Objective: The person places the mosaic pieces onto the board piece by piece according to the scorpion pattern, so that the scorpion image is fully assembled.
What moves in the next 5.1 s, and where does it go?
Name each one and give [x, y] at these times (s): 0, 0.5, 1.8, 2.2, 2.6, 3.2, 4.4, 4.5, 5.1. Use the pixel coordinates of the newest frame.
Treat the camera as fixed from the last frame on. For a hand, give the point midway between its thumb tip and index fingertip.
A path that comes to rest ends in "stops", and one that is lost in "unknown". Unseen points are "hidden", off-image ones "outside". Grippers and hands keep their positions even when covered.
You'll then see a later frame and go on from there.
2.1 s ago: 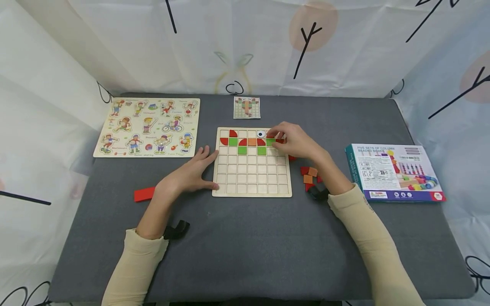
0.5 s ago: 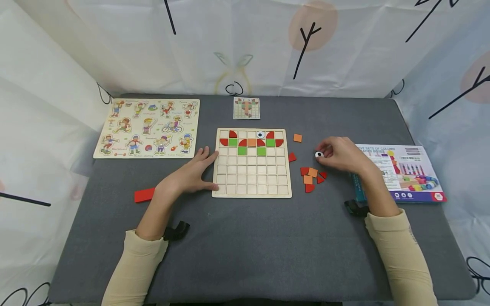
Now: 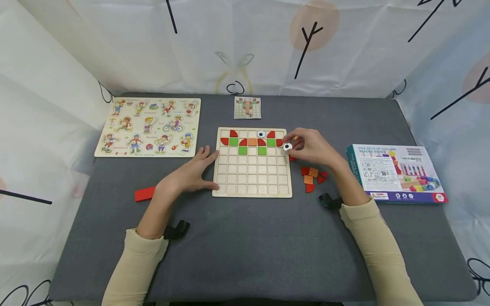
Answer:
white eye tile: [287, 147] [259, 135] [243, 133] stops
red quarter-circle tile: [292, 158] [292, 158] [292, 158] [292, 158] [292, 158] [292, 158] [283, 156] [280, 156] [265, 158]
right hand: [286, 147] [257, 134] [238, 134] [243, 133] [262, 137] [290, 156] [282, 158] [279, 158] [265, 156]

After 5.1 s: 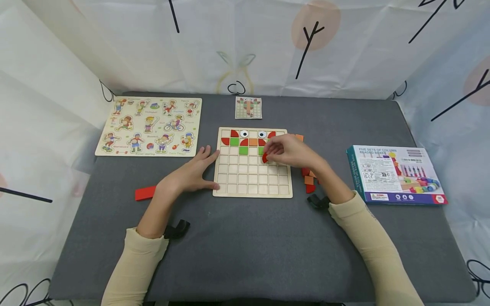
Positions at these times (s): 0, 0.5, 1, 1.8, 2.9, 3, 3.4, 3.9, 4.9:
red quarter-circle tile: [305, 172] [305, 172] [305, 172] [305, 172] [305, 172] [305, 172] [305, 170] [303, 169] [273, 159]
right hand: [266, 156] [259, 157] [257, 160] [262, 159] [303, 172] [303, 172] [302, 171] [302, 171] [270, 162]

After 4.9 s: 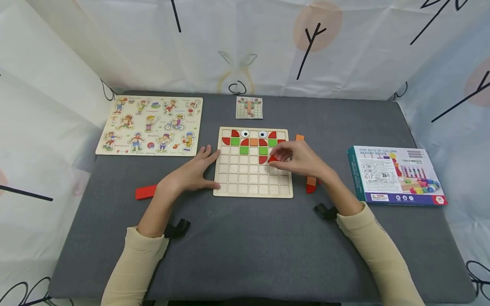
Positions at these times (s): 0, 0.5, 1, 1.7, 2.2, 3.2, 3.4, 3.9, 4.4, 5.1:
red quarter-circle tile: [273, 159] [261, 158] [256, 156] [246, 157] stops
orange square tile: [300, 138] [300, 138] [300, 138] [300, 138] [300, 138] [300, 138] [300, 138] [300, 138] [300, 138] [278, 145]
right hand: [270, 162] [257, 161] [252, 158] [245, 158] [243, 161] [251, 159] [261, 155] [290, 141] [298, 138] [276, 146]

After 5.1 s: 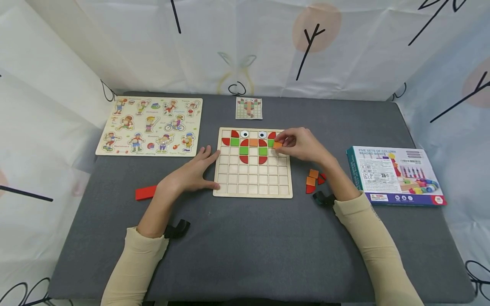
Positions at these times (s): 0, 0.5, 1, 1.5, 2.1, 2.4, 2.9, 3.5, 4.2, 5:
orange square tile: [278, 145] [257, 152] [253, 151] stops
orange square tile: [314, 173] [314, 173] [314, 173] [314, 173] [314, 173] [314, 173] [314, 173] [306, 166] [262, 162] [253, 160]
right hand: [276, 147] [255, 154] [250, 152] [257, 147] [269, 152] [286, 162] [312, 174] [305, 166] [261, 164] [252, 162]

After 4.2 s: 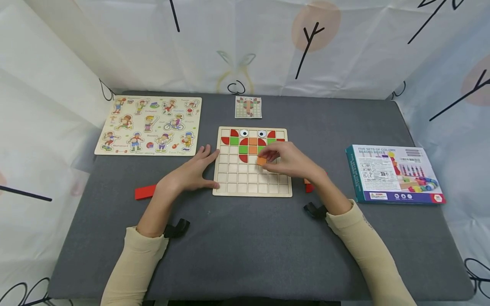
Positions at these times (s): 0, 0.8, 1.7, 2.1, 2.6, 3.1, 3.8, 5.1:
orange square tile: [307, 181] hidden hidden [308, 178] [304, 174] [279, 170] [254, 169] [252, 168]
right hand: [260, 163] [251, 161] [294, 177] [307, 180] [302, 176] [278, 172] [252, 169] [287, 184]

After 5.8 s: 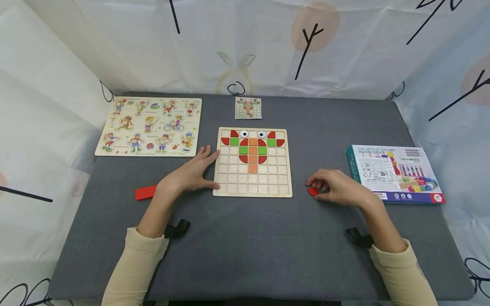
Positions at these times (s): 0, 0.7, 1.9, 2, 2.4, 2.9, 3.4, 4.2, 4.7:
red quarter-circle tile: [313, 191] [292, 184] [253, 178] stops
right hand: [310, 193] [291, 188] [251, 181] [251, 180] [253, 181] [274, 181] [303, 180] [325, 178] [321, 174]

